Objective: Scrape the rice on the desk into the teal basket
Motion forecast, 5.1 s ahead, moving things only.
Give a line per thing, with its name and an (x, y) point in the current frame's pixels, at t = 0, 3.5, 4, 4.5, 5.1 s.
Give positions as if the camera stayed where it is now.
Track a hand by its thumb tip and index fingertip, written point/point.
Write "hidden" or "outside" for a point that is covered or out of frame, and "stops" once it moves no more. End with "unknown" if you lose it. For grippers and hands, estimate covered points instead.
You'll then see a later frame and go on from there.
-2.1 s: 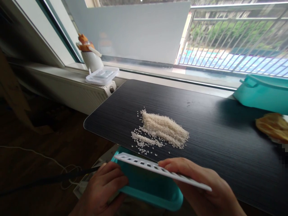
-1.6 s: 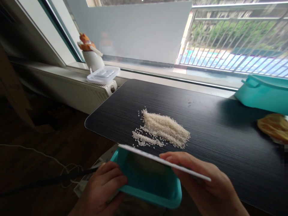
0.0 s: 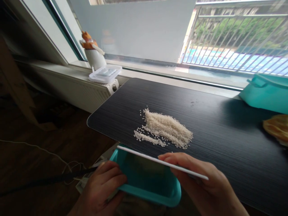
white slotted plastic scraper: (161, 163) hidden (214, 160) (188, 150) (173, 148)
teal plastic basket: (146, 178) (159, 186) (173, 192) (168, 188) (165, 186)
left hand: (121, 182)/(129, 183) (132, 189)/(140, 190) (145, 193)/(151, 196) (145, 189)/(148, 193) (143, 187)/(147, 188)

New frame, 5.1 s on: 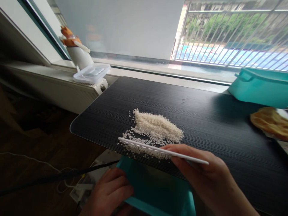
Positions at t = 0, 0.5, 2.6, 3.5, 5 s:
white slotted plastic scraper: (161, 151) (151, 144) (234, 212) (199, 196) outside
teal plastic basket: (156, 191) (146, 185) (156, 202) (151, 180) (143, 207)
left hand: (132, 195)/(136, 195) (118, 192)/(126, 192) (130, 207)/(135, 215) (133, 186)/(134, 184) outside
right hand: (176, 156)/(165, 151) (163, 149)/(153, 144) outside/(238, 206) outside/(209, 196) outside

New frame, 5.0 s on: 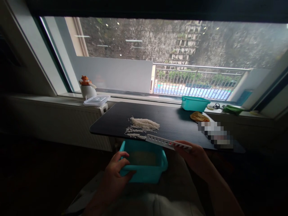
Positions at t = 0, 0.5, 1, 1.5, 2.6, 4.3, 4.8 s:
white slotted plastic scraper: (167, 144) (166, 144) (163, 144) (161, 136) (163, 139) (158, 140) (159, 136)
teal plastic basket: (143, 161) (143, 162) (142, 162) (140, 161) (140, 163) (137, 162) (137, 162)
left hand: (133, 169)/(130, 170) (133, 169)/(129, 170) (132, 168)/(129, 169) (130, 169)/(126, 169) (131, 169)/(127, 169) (127, 169)/(124, 169) (128, 168)/(124, 169)
right hand: (175, 147)/(171, 145) (174, 146)/(170, 146) (171, 146)/(167, 144) (169, 139)/(165, 138) (174, 143)/(171, 142) (171, 148)/(166, 143) (170, 146)/(166, 142)

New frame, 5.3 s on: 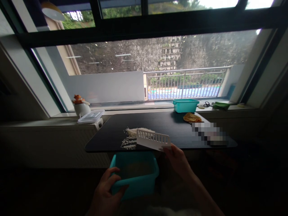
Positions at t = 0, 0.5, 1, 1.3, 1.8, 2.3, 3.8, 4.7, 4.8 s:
white slotted plastic scraper: (153, 140) (150, 138) (149, 139) (149, 142) (146, 142) (145, 141) (134, 136) (131, 141) (133, 147)
teal plastic basket: (134, 175) (133, 175) (132, 175) (132, 174) (131, 174) (130, 174) (127, 173) (126, 173) (128, 173)
left hand: (126, 183)/(122, 185) (124, 183)/(120, 184) (123, 183)/(119, 184) (123, 183)/(118, 185) (122, 183)/(118, 184) (121, 183)/(118, 184) (117, 182)/(114, 184) stops
right hand: (164, 148)/(161, 146) (163, 144)/(159, 141) (161, 145)/(158, 142) (160, 147)/(157, 146) (158, 147)/(155, 144) (156, 147)/(153, 145) (146, 140)/(143, 141) (143, 145)/(141, 148) (146, 149)/(143, 150)

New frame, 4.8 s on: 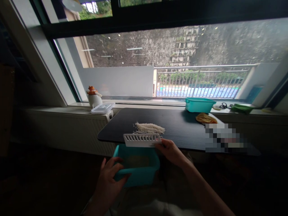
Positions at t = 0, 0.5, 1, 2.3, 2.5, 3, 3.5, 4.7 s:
white slotted plastic scraper: (143, 140) (180, 132) (160, 131) (178, 135) (181, 140) (178, 140) (173, 140) (166, 138)
teal plastic basket: (137, 165) (160, 171) (158, 169) (157, 169) (157, 170) (155, 169) (152, 168) (150, 167)
left hand: (127, 172)/(124, 173) (149, 175)/(145, 176) (148, 173)/(145, 175) (146, 172)/(143, 175) (146, 173)/(143, 175) (145, 171)/(142, 174) (142, 171)/(138, 174) (140, 171)/(137, 174)
right hand: (156, 145)/(152, 145) (191, 139)/(187, 136) (170, 135)/(166, 134) (188, 142)/(184, 139) (193, 147)/(188, 144) (190, 148)/(185, 144) (185, 147)/(180, 143) (177, 145)/(173, 141)

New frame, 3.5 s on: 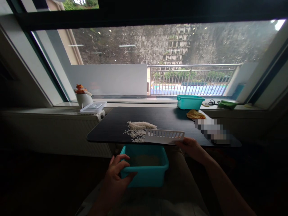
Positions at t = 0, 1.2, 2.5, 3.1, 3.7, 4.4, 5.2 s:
white slotted plastic scraper: (164, 137) (157, 136) (151, 134) (149, 136) (150, 134) (152, 135) (156, 131)
right hand: (175, 143)/(171, 139) (168, 141)/(164, 138) (162, 139)/(159, 136) (160, 140)/(157, 137) (161, 139)/(157, 136) (163, 140)/(159, 137) (165, 137)/(162, 135)

